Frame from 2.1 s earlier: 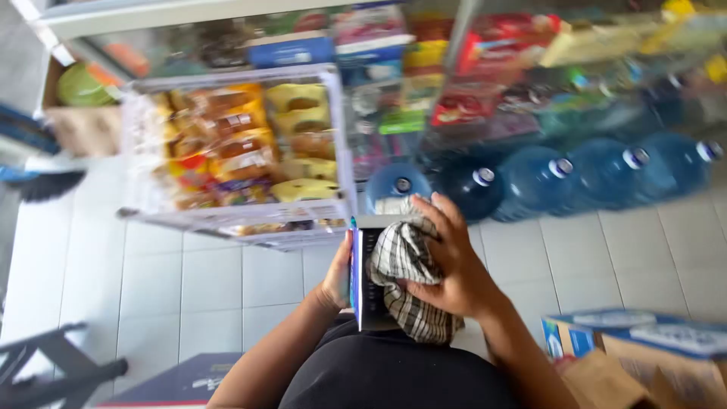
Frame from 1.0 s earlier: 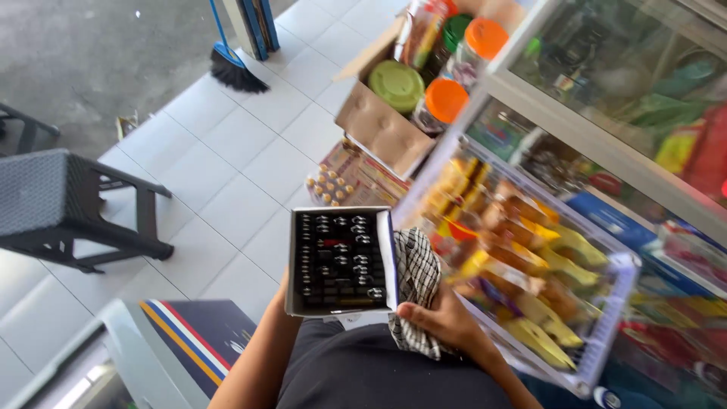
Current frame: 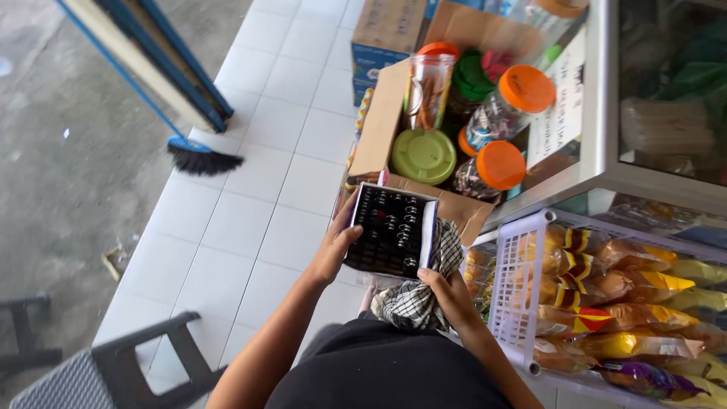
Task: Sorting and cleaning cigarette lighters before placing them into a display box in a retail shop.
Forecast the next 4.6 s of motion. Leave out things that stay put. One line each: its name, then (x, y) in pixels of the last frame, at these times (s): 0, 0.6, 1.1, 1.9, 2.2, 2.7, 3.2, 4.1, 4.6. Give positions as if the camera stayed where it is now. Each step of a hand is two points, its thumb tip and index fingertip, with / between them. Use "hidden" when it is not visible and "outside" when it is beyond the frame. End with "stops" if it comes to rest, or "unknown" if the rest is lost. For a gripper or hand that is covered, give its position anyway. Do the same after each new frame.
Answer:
open box of lighters: (391, 232) (424, 151) (428, 131) stops
checkered cloth: (420, 290) (417, 211) (427, 210) (456, 200) (430, 168) (436, 183) (469, 191) (491, 262) (504, 257)
yellow lighter: hidden hidden hidden hidden hidden (437, 133) (451, 154) (652, 128) (653, 124)
left hand: (358, 231)/(360, 190) (398, 122)/(417, 104) (406, 117)/(435, 83) (440, 152)/(438, 145) (423, 143)/(426, 141) (428, 126)/(436, 129) (437, 171)/(447, 153) (677, 115)/(680, 99) (681, 111)/(690, 88)
right hand: (425, 275)/(422, 279) (440, 184)/(432, 187) (457, 191)/(456, 198) (473, 197)/(466, 199) (421, 164)/(427, 163) (459, 175)/(462, 175) (462, 187)/(470, 184) (513, 268)/(526, 263) (525, 260)/(544, 257)

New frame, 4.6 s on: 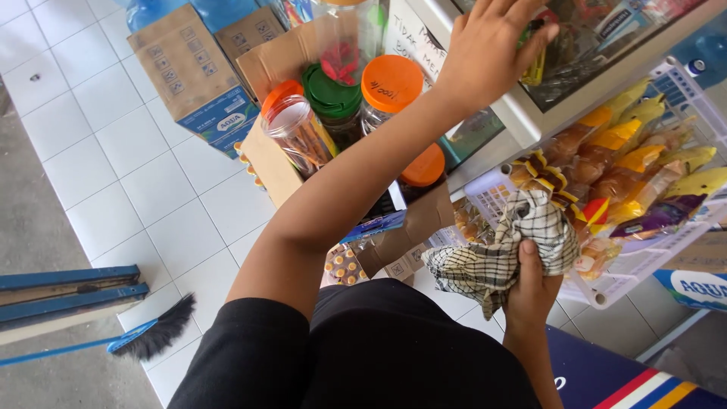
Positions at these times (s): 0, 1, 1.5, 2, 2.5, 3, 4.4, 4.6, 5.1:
checkered cloth: (505, 250) (448, 224) (419, 247) (482, 243) (507, 261) (474, 246) (438, 239) stops
green lighter: hidden (386, 205) (387, 217) (460, 154) (511, 51) stops
left hand: (548, 32)/(538, 5) (373, 201)/(372, 190) (395, 231)/(397, 214) (455, 157)/(458, 133) (512, 34)/(508, 3) (378, 216)/(384, 210) (376, 215)/(385, 213) (373, 217)/(382, 217) (372, 217)/(379, 214)
right hand: (525, 243)/(534, 222) (455, 234)/(447, 213) (419, 239)/(416, 218) (484, 231)/(487, 218) (521, 247)/(526, 233) (490, 239)/(487, 223) (439, 234)/(437, 219) stops

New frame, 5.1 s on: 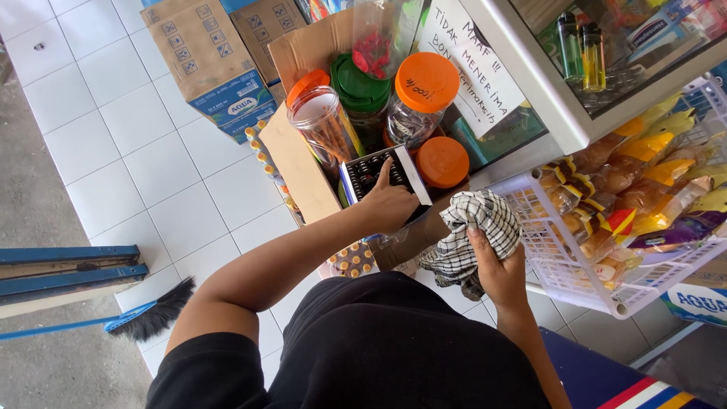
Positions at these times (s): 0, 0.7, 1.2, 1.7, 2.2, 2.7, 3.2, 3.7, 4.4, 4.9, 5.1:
checkered cloth: (471, 236) (436, 211) (463, 216) (488, 224) (462, 241) (520, 265) (534, 261) (533, 255) (497, 244) (484, 254) (487, 248)
yellow lighter: hidden hidden hidden (427, 213) (446, 215) (537, 21) hidden hidden outside stops
left hand: (397, 212)/(403, 208) (422, 215)/(433, 211) (440, 227)/(448, 207) (425, 216)/(428, 198) (446, 229)/(443, 207) (548, 9)/outside (611, 56)/outside (618, 34)/outside (380, 192)/(389, 183) (392, 196)/(389, 185) (391, 183)/(382, 172)
right hand: (473, 231)/(469, 219) (422, 231)/(428, 202) (478, 197)/(454, 181) (535, 219)/(516, 181) (445, 243)/(452, 216) (517, 250)/(521, 235) (534, 248)/(540, 233) (530, 245)/(538, 229) (487, 237)/(489, 221) (474, 246)/(478, 231) (481, 243)/(481, 225)

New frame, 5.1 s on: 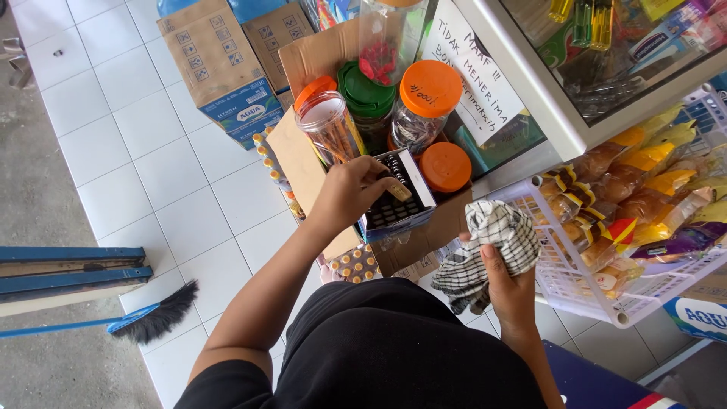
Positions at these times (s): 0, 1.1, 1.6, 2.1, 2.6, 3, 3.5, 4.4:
checkered cloth: (488, 250) (436, 240) (454, 232) (466, 240) (547, 266) (535, 267) (510, 256) (472, 247)
cream lighter: (394, 187) (415, 212) (400, 204) (432, 242) (586, 77) (584, 60) (574, 73) (574, 73)
left hand: (393, 187)/(384, 176) (405, 217)/(409, 203) (397, 204)/(409, 186) (438, 251)/(441, 240) (568, 77)/(593, 49) (575, 50)/(580, 18) (392, 193)/(401, 182) (398, 195)/(400, 182)
right hand: (482, 245)/(483, 228) (438, 220)/(435, 210) (453, 213)/(446, 207) (455, 237)/(456, 224) (556, 257)/(560, 237) (543, 258)/(548, 240) (510, 247)/(509, 233) (460, 249)/(458, 227)

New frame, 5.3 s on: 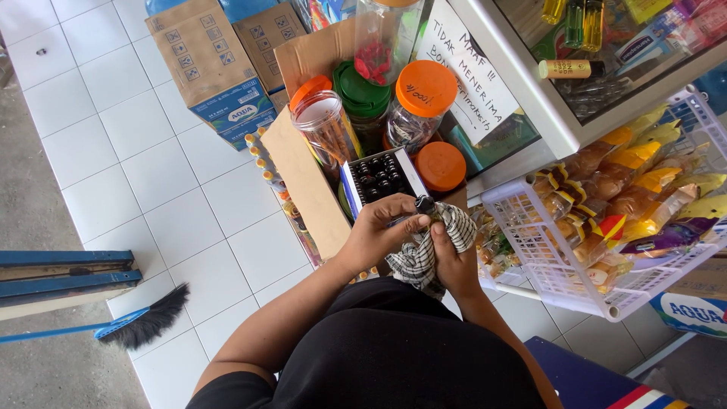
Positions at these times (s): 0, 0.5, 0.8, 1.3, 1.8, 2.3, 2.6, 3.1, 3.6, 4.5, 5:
checkered cloth: (432, 247) (429, 244) (439, 249) (487, 252) (503, 260) (492, 255) (478, 255) (470, 245) (467, 246) (434, 245) (480, 236)
yellow lighter: (424, 211) (433, 236) (434, 214) (514, 87) (552, 38) stops
blue lighter: hidden hidden hidden hidden hidden hidden hidden hidden (388, 173) (428, 216) (420, 206)
left hand: (424, 222)/(424, 219) (425, 234)/(437, 225) (427, 217)/(438, 211) (495, 104)/(504, 79) (540, 32)/(548, 19) (398, 172)/(399, 174) (393, 192)/(397, 180) (394, 195)/(390, 178) (393, 175)/(388, 165) (422, 218)/(414, 212) (413, 207)/(428, 207)
right hand: (437, 225)/(428, 218) (452, 224)/(428, 219) (445, 234)/(438, 222) (481, 241)/(478, 231) (500, 248)/(493, 239) (486, 244)/(480, 236) (470, 246)/(465, 237) (470, 235)/(457, 231) (469, 237)/(454, 231) (439, 236)/(441, 218) (486, 226)/(478, 213)

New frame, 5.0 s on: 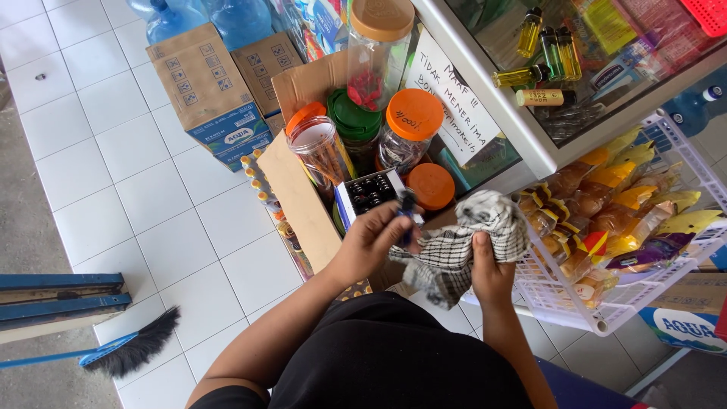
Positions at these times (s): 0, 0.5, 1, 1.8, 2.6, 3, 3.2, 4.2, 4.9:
checkered cloth: (466, 244) (482, 256) (543, 267) (531, 263) (468, 256) (465, 248) (437, 235) (476, 264) (519, 284)
blue lighter: (407, 216) (457, 236) (577, 98) (555, 82) (555, 82) (555, 82) (555, 82) (555, 82) hidden
green lighter: hidden hidden hidden hidden hidden (394, 207) (403, 229) (468, 193) (557, 83)
left hand: (400, 217)/(415, 217) (448, 257)/(457, 243) (573, 102)/(579, 87) (444, 144)/(444, 137) (373, 200)/(376, 200) (391, 201)/(387, 180) (420, 241)/(419, 214) (461, 186)/(485, 183) (535, 114)/(577, 87)
right hand: (471, 235)/(464, 222) (500, 246)/(497, 226) (565, 255)/(554, 238) (549, 247)/(533, 237) (471, 246)/(460, 236) (452, 247)/(449, 226) (412, 251)/(417, 236) (459, 259)/(467, 240) (518, 267)/(524, 256)

